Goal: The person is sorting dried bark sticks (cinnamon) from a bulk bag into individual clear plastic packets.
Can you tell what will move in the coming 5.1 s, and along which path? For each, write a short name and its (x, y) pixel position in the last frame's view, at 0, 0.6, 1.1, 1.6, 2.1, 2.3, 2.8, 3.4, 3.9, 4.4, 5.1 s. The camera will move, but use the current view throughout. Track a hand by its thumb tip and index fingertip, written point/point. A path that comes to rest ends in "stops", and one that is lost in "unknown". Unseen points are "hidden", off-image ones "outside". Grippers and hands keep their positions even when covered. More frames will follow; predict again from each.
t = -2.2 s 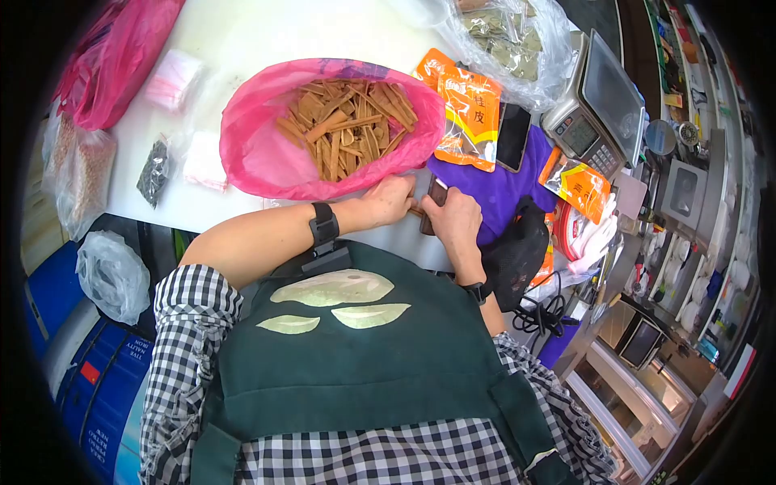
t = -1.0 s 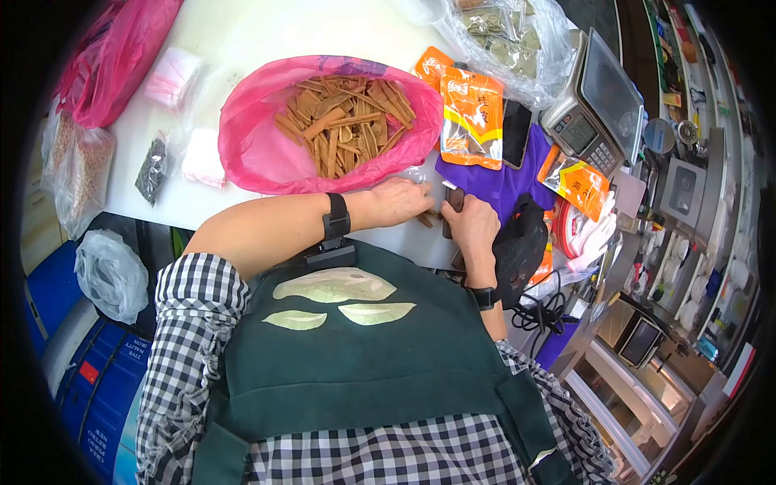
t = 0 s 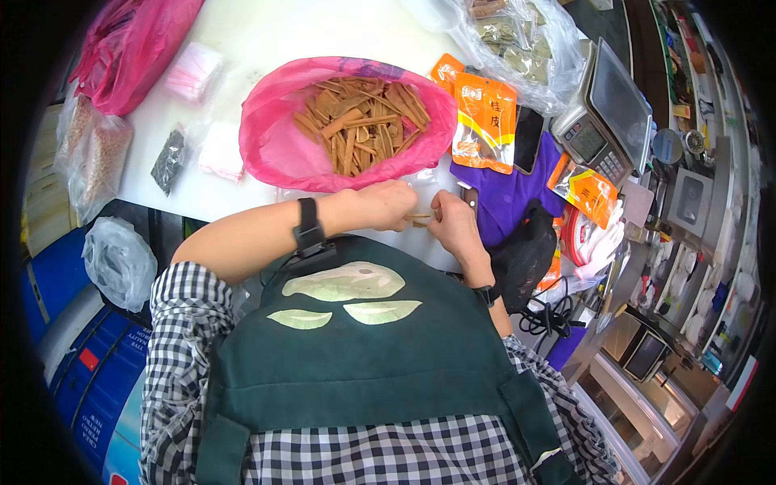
broad cinnamon bark piece: hidden hidden hidden hidden hidden (346, 104) (341, 114) (328, 125) (348, 141) hidden hidden
thin cinnamon bark strip: hidden hidden hidden hidden hidden hidden hidden hidden hidden (330, 109) (325, 127)
left hand: (394, 225)/(398, 215) (321, 153)/(312, 123) (328, 137)/(328, 118) (313, 123)/(302, 93) (327, 113)/(315, 74) (327, 118)/(319, 88) (330, 103)/(328, 105) (321, 128)/(318, 114) (334, 142)/(320, 143) (312, 120)/(311, 100) (320, 118)/(320, 123)
right hand: (435, 219)/(437, 208) (418, 223)/(418, 217) (408, 201)/(408, 196) (407, 106)/(408, 92) (406, 114)/(416, 94) (410, 113)/(415, 95) (364, 125)/(356, 109) (344, 127)/(353, 127) (352, 129)/(362, 135) (351, 118)/(355, 110) (337, 139)/(339, 122)

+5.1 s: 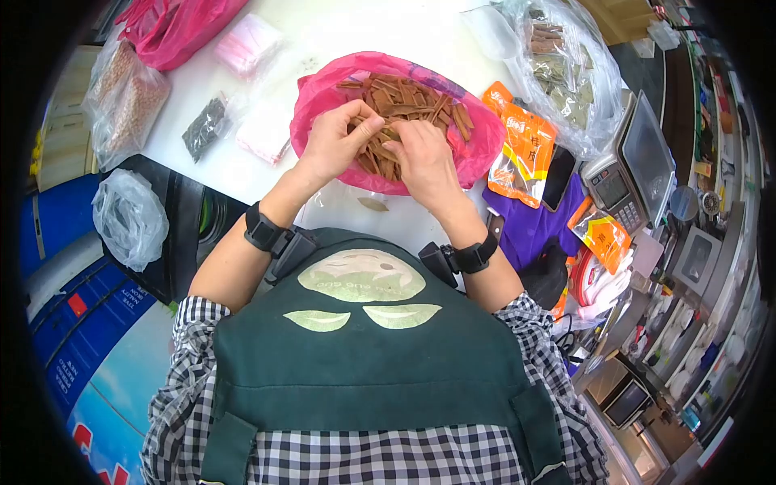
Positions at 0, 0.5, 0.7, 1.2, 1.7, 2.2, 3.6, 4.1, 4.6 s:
thin cinnamon bark strip: (380, 131) (383, 143) (383, 150) (379, 153) (378, 143) (358, 152) hidden hidden hidden
left hand: (377, 121)/(374, 126) (372, 148)/(369, 145) (368, 154)/(366, 151) (367, 159)/(365, 156) (374, 126)/(363, 145) (328, 86)/(324, 125) (355, 105)/(361, 98) (375, 110)/(375, 99) (367, 111)/(364, 105)
right hand: (390, 145)/(396, 129) (385, 151)/(394, 149) (388, 157)/(396, 155) (384, 162)/(389, 159) (387, 146)/(388, 149) (362, 157)/(375, 164) (408, 128)/(409, 107) (420, 166)/(423, 157) (405, 125)/(407, 120)

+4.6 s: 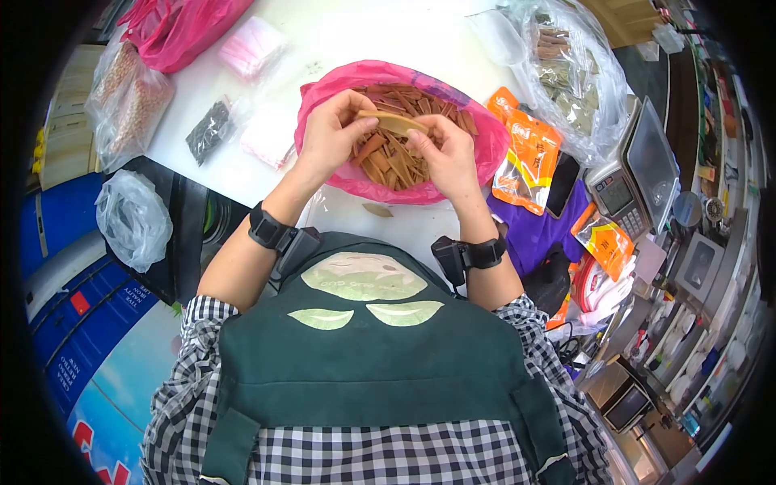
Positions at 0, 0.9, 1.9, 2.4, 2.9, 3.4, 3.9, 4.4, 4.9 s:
long wide cinnamon bark piece: (393, 121) (388, 138) (385, 147) (390, 131) hidden hidden hidden hidden hidden
curled cinnamon bark stick: hidden hidden hidden hidden hidden hidden (433, 127) (421, 125) (390, 137)
left hand: (372, 118)/(370, 111) (374, 141)/(378, 140) (376, 148)/(369, 147) (372, 118)/(369, 106) (364, 142)/(364, 125) (368, 133)/(363, 108) (370, 151)/(380, 137) (361, 133)/(360, 121) (371, 143)/(371, 137)
right hand: (411, 132)/(412, 128) (400, 152)/(408, 137) (382, 152)/(397, 153) (408, 144)/(410, 130) (425, 133)/(443, 112) (396, 163)/(393, 146) (435, 148)/(449, 144) (429, 143)/(426, 143) (403, 146)/(409, 128)

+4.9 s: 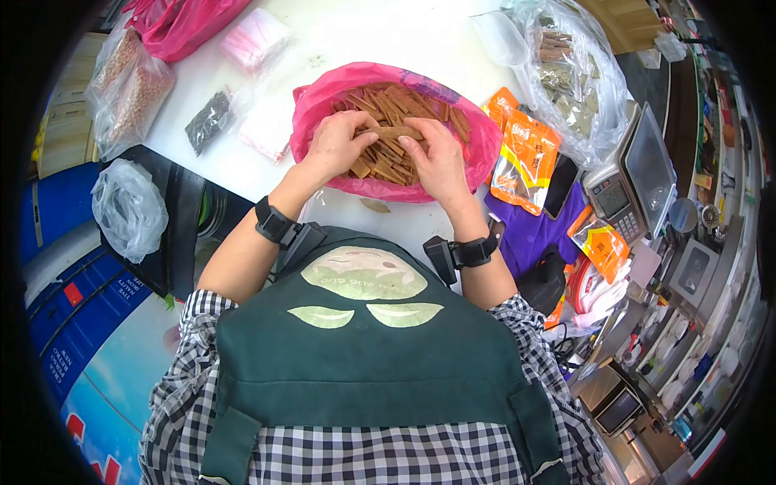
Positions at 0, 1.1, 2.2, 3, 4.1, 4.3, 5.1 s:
left hand: (372, 137)/(372, 131) (394, 126)/(384, 131) (349, 203)/(358, 192) (349, 199)/(351, 189) (360, 172)/(361, 160) (370, 143)/(365, 141) (385, 131)/(383, 128)
right hand: (403, 141)/(410, 123) (403, 123)/(407, 126) (421, 188)/(433, 166) (403, 154)/(414, 134) (393, 146)/(400, 137) (382, 149)/(394, 145) (397, 117)/(401, 121)

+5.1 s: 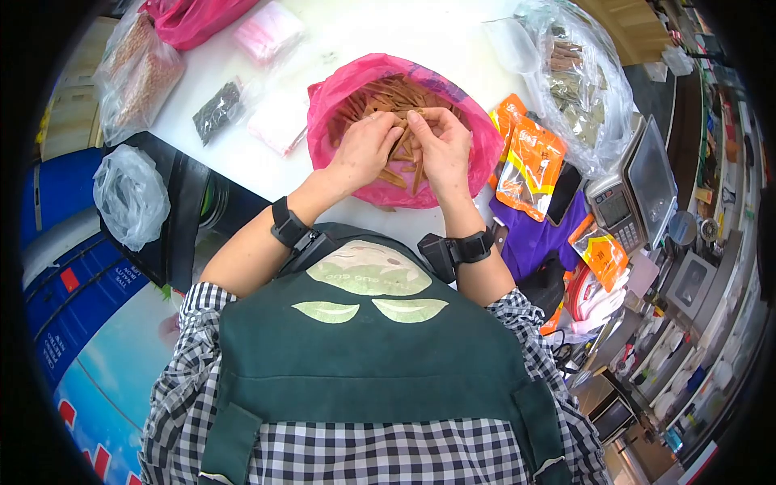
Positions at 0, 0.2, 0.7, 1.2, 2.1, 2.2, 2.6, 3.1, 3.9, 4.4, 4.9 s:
small clear zip packet: hidden hidden hidden hidden hidden hidden hidden (346, 202) (332, 197) (342, 131) (375, 136)
slender cinnamon bark stick: (403, 122) (398, 139) (399, 140) hidden hidden hidden hidden hidden hidden hidden hidden
left hand: (397, 131)/(395, 127) (387, 139)/(387, 136) (388, 141)/(392, 137) (368, 123)/(377, 105) (361, 202)/(365, 186) (363, 194)/(365, 179) (367, 174)/(366, 154) (366, 178)/(369, 169) (318, 199)/(309, 192) (343, 150)/(341, 136) (385, 146)/(369, 125)
right hand: (410, 117)/(413, 121) (410, 124)/(410, 134) (408, 129)/(409, 142) (416, 135)/(422, 124) (451, 194)/(449, 186) (444, 190)/(440, 179) (450, 190)/(443, 170) (445, 173)/(449, 157) (371, 207)/(374, 203) (359, 173)/(365, 151) (364, 168)/(381, 148)

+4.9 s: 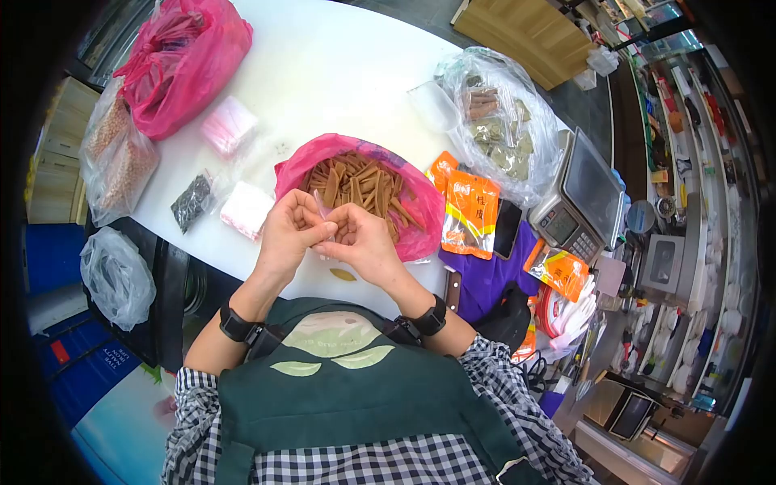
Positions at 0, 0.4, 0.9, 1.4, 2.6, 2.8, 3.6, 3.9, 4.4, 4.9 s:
small clear zip packet: (321, 218) (324, 224) (332, 219) (325, 264) (338, 239) (339, 233) (341, 226) (337, 224) (333, 214) (306, 212)
small bunch of cinnamon sticks: hidden hidden hidden hidden (367, 199) (369, 192) (352, 206) (345, 208) (333, 212) (304, 214)
left hand: (332, 224)/(317, 210) (334, 225)/(318, 216) (303, 231)/(305, 205) (297, 269)/(320, 254) (329, 237)/(338, 222) (331, 231)/(340, 216) (344, 230)/(348, 204) (339, 231)/(343, 204) (325, 226)/(334, 196) (299, 227)/(305, 195)
right hand: (318, 245)/(329, 226) (327, 237)/(330, 231) (352, 224)/(351, 229) (364, 229)/(361, 218) (374, 209)/(378, 191) (378, 206)/(383, 191) (349, 212)/(351, 198) (350, 217)/(345, 189) (369, 215)/(369, 202) (351, 250)/(345, 235)

